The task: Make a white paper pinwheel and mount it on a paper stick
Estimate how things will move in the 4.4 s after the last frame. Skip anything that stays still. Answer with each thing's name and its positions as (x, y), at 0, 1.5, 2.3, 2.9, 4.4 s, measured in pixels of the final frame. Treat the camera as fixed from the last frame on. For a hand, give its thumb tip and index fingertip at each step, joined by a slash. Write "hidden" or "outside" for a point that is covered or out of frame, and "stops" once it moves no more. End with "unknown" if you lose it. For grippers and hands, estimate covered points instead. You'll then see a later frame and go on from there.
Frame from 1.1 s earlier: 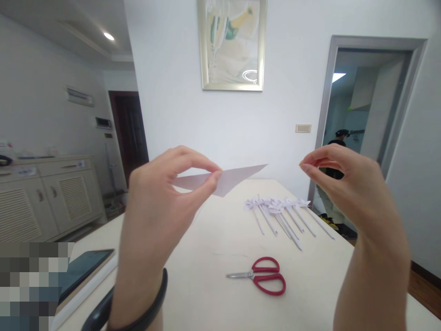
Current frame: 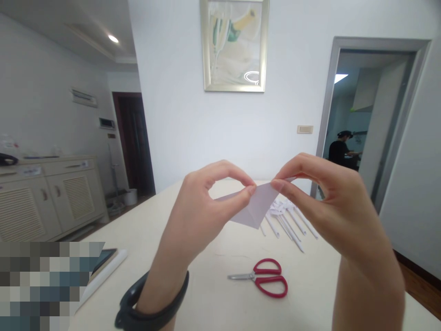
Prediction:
white square paper sheet: (258, 202) (261, 206) (281, 203) (284, 194) (262, 214)
left hand: (248, 188)/(254, 192) (253, 193)/(257, 198) (238, 198)/(242, 204) (236, 198)/(237, 190) (255, 204)/(264, 211)
right hand: (277, 183)/(279, 191) (282, 186)/(283, 196) (305, 180)/(308, 188) (315, 177)/(316, 177) (271, 203)/(269, 209)

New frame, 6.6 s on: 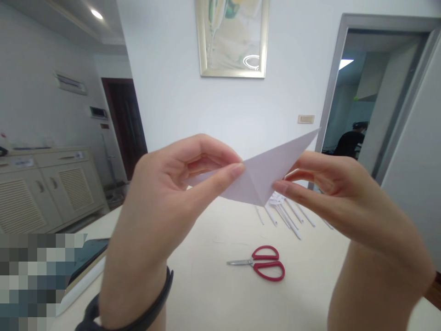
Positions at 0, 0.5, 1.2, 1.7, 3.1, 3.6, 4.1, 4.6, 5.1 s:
white square paper sheet: (258, 177) (276, 172) (265, 177) (271, 175) (261, 175) (247, 162) (238, 161) (249, 163) (270, 170)
left hand: (246, 163)/(242, 165) (263, 196)/(270, 164) (259, 201)/(261, 169) (269, 204)/(267, 171) (247, 177)/(253, 171) (254, 161)/(266, 170) (256, 168)/(256, 166) (257, 175)/(266, 163) (257, 193)/(270, 170)
right hand: (276, 186)/(274, 192) (289, 174)/(294, 192) (278, 180)/(283, 191) (278, 174)/(301, 191) (266, 172)/(263, 168) (262, 169)/(243, 146) (261, 196)/(233, 140) (264, 172)/(258, 160) (270, 171)/(270, 177)

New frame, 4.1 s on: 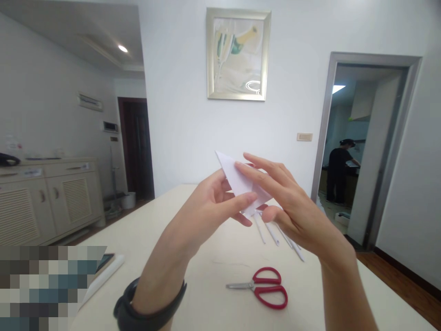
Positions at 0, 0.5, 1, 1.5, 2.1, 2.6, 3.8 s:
white square paper sheet: (243, 184) (251, 184) (270, 191) (274, 192) (276, 182) (274, 182) (272, 185)
left hand: (258, 191)/(257, 188) (259, 196)/(267, 185) (258, 213)/(270, 191) (261, 211)/(267, 194) (258, 209)/(265, 195) (255, 201)/(261, 197) (254, 210)/(261, 206)
right hand: (262, 218)/(238, 166) (264, 193)/(260, 182) (271, 192)/(270, 197) (265, 199)/(266, 191) (266, 196)/(267, 186) (265, 198)/(264, 188) (254, 202)/(255, 197)

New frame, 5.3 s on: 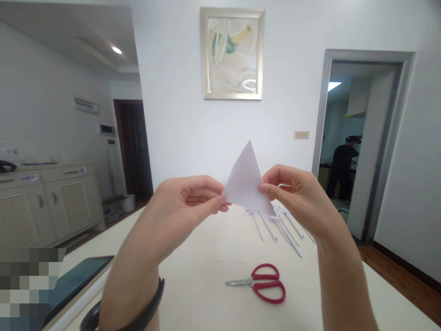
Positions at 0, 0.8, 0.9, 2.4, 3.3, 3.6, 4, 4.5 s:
white square paper sheet: (248, 184) (240, 178) (237, 186) (241, 202) (208, 194) (234, 207) (237, 209) (225, 202)
left hand: (231, 200)/(229, 200) (231, 201)/(228, 204) (233, 202)/(237, 203) (232, 197)/(240, 200) (199, 192)/(205, 192) (226, 198)/(231, 200) (224, 201)/(234, 201) (218, 196)/(222, 197)
right hand: (259, 185)/(264, 194) (260, 181)/(258, 186) (260, 183)/(258, 188) (258, 195)/(249, 201) (276, 183)/(274, 180) (249, 197)/(244, 199) (252, 198)/(248, 201) (286, 184)/(283, 184)

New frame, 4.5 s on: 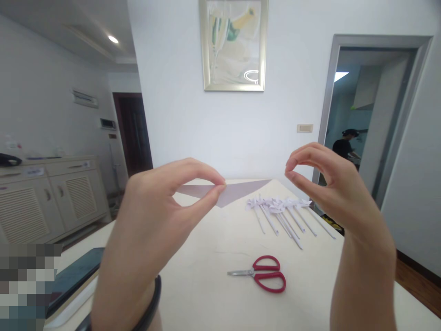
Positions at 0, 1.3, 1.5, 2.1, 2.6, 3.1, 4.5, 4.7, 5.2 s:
white square paper sheet: (225, 193) (261, 193) (261, 199) (265, 203) (263, 224) (257, 200) (259, 192) (259, 193) (253, 194)
left hand: (216, 186)/(221, 188) (221, 192)/(226, 169) (228, 200)/(245, 175) (240, 206)/(250, 188) (234, 213)/(255, 210) (245, 198)/(238, 207) (248, 206)/(258, 191) (250, 202)/(256, 189) (245, 197)/(246, 187)
right hand: (288, 175)/(286, 175) (280, 181)/(283, 188) (278, 180)/(279, 190) (275, 179)/(275, 190) (267, 180)/(268, 202) (271, 182)/(273, 197) (275, 177)/(274, 189) (276, 179)/(275, 191) (281, 180)/(283, 187)

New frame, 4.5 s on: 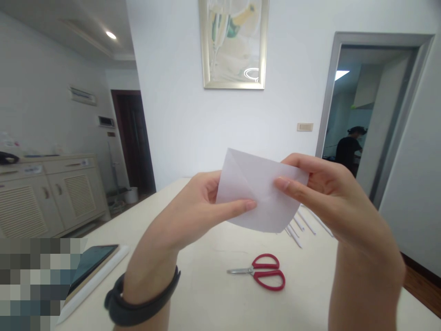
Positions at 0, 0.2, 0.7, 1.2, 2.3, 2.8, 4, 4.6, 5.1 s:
white square paper sheet: (260, 191) (261, 192) (254, 193) (249, 192) (264, 185) (265, 184) (261, 187) (262, 185) (257, 183)
left hand: (249, 206)/(260, 190) (252, 201)/(257, 188) (246, 197)/(247, 186) (237, 201)/(246, 188) (256, 190)/(261, 168) (254, 187)/(264, 179) (272, 214)/(283, 170) (269, 198)/(284, 178) (258, 190)/(278, 179)
right hand: (277, 177)/(276, 188) (278, 178)/(277, 191) (283, 179)/(285, 187) (289, 174)/(285, 180) (272, 174)/(269, 164) (325, 179)/(263, 165) (271, 195)/(252, 173) (267, 191)/(258, 167) (272, 181)/(274, 187)

